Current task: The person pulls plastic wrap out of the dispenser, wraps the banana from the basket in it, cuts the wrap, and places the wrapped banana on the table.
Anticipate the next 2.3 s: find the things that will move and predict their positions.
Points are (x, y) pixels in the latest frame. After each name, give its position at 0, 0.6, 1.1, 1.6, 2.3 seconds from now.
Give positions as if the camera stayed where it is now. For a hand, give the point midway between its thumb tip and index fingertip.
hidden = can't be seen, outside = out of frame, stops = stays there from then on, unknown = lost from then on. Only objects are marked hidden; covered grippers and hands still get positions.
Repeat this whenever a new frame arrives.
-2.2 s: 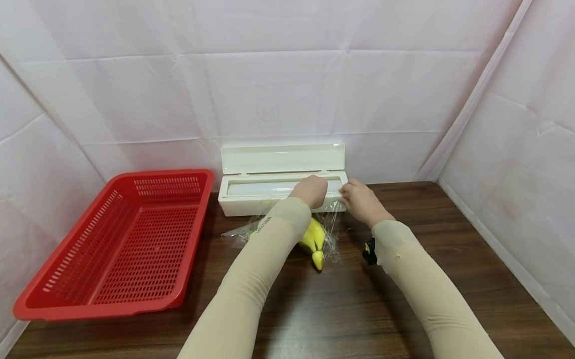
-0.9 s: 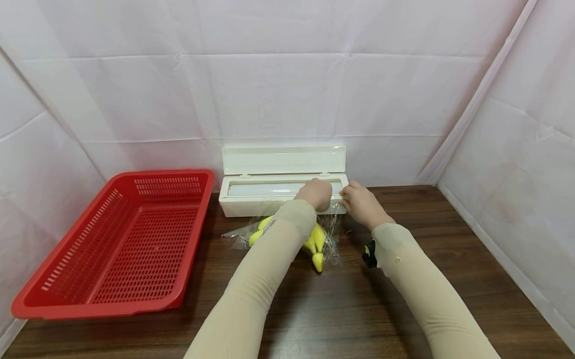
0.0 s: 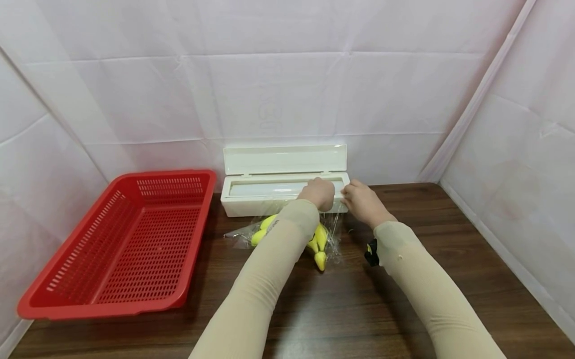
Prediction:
sheet of clear plastic wrap: (323, 221) (326, 224) (327, 225) (327, 225) (269, 215)
left hand: (326, 201) (328, 204) (330, 204) (333, 204) (337, 205)

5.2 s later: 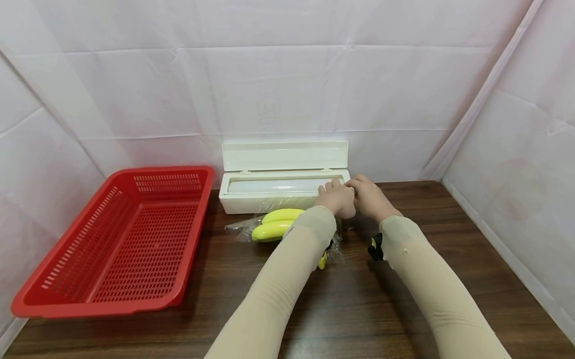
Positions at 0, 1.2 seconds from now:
left hand: (350, 206) (339, 197)

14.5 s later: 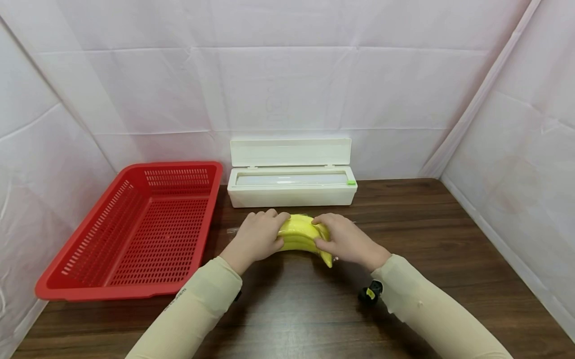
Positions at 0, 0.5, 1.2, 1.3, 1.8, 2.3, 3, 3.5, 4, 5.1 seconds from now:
bunch of yellow bananas: (298, 232) (295, 238) (293, 229) (293, 227) stops
sheet of clear plastic wrap: (296, 233) (293, 239) (291, 230) (290, 228) stops
left hand: (287, 226) (290, 223) (299, 230) (297, 229) (292, 221) stops
right hand: (315, 229) (314, 226) (315, 211) (319, 207) (327, 210) (329, 218) (326, 209) (323, 210) stops

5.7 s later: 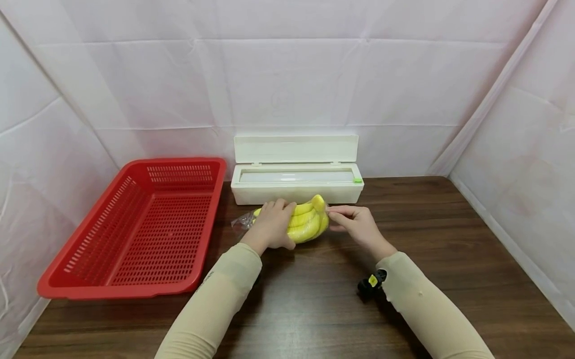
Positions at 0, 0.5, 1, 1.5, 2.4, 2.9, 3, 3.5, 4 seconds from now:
sheet of clear plastic wrap: (295, 222) (294, 222) (294, 223) (293, 222) (296, 223) (297, 223) (297, 223) (300, 230) (301, 236)
left hand: (298, 221) (297, 221) (297, 221) (296, 221) (300, 221) (301, 220) (302, 225) (303, 229) (304, 245)
right hand: (329, 210) (328, 209) (326, 209) (326, 208) (320, 210) (322, 205) (321, 204) (318, 195) (314, 193)

